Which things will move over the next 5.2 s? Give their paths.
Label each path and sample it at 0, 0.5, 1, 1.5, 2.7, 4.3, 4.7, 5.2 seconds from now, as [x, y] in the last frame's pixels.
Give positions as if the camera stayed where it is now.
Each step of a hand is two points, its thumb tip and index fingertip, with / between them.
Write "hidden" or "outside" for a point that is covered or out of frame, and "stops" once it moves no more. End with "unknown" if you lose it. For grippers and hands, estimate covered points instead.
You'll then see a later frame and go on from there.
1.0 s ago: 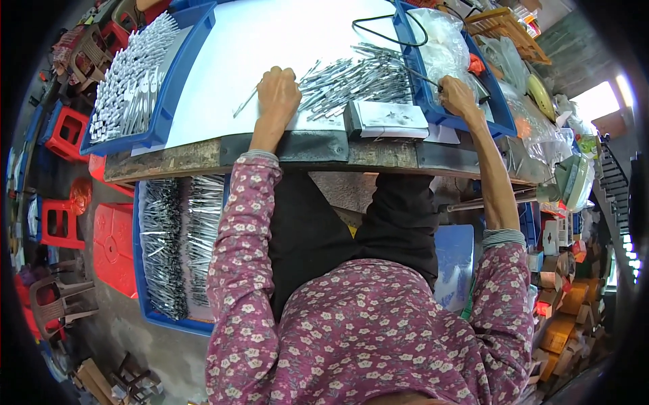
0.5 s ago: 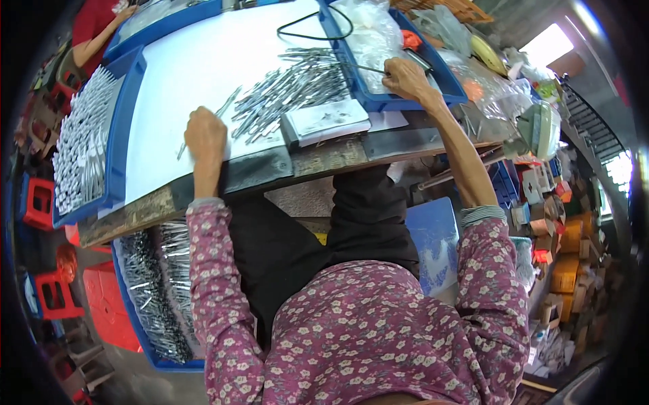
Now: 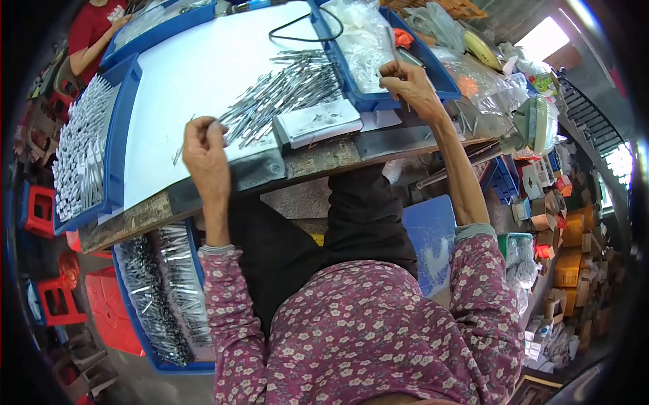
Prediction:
dark-handled metal rod tool: [396, 69] [354, 143] [342, 191] [334, 175] [337, 71] [353, 65] [374, 66] [403, 87]
thin metal tweezers: [221, 126] [320, 151] [318, 153] [314, 151] [312, 124] stops
left hand: [215, 124]/[215, 122] [294, 149]/[297, 146] [301, 151]/[304, 149] [295, 148]/[298, 144] [291, 131]/[291, 129] stops
right hand: [384, 82]/[384, 82] [345, 144]/[339, 132] [342, 161]/[336, 153] [348, 158]/[329, 150] [314, 88]/[317, 84] [310, 90]/[321, 89] [338, 84]/[342, 83] [381, 90]/[381, 93]

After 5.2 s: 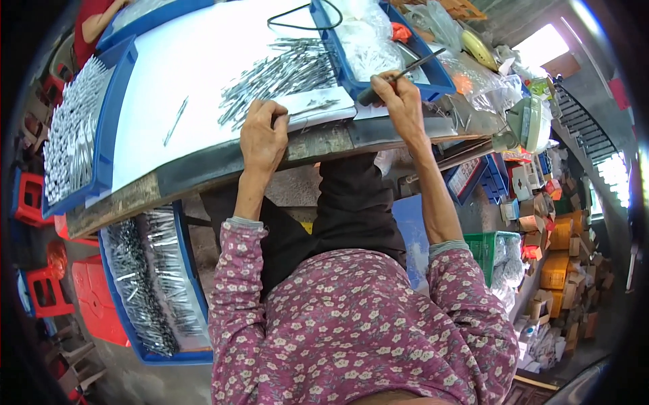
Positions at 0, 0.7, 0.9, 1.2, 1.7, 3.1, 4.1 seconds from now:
dark-handled metal rod tool: [398, 77] [363, 56] [358, 53] [357, 55] [367, 55] [374, 43] [379, 62]
thin metal tweezers: [308, 109] [321, 102] [310, 103] [272, 109] [199, 110] [175, 119] [175, 119]
left hand: [285, 115]/[283, 112] [302, 109]/[301, 108] [288, 114]/[287, 112] [255, 122]/[254, 120] [186, 132]/[185, 129] [227, 84]/[228, 87] [275, 109]/[278, 107]
right hand: [375, 79]/[375, 82] [368, 62]/[369, 61] [362, 60]/[364, 60] [362, 59]/[366, 59] [365, 61]/[369, 59] [367, 54]/[374, 52] [347, 76]/[350, 62]

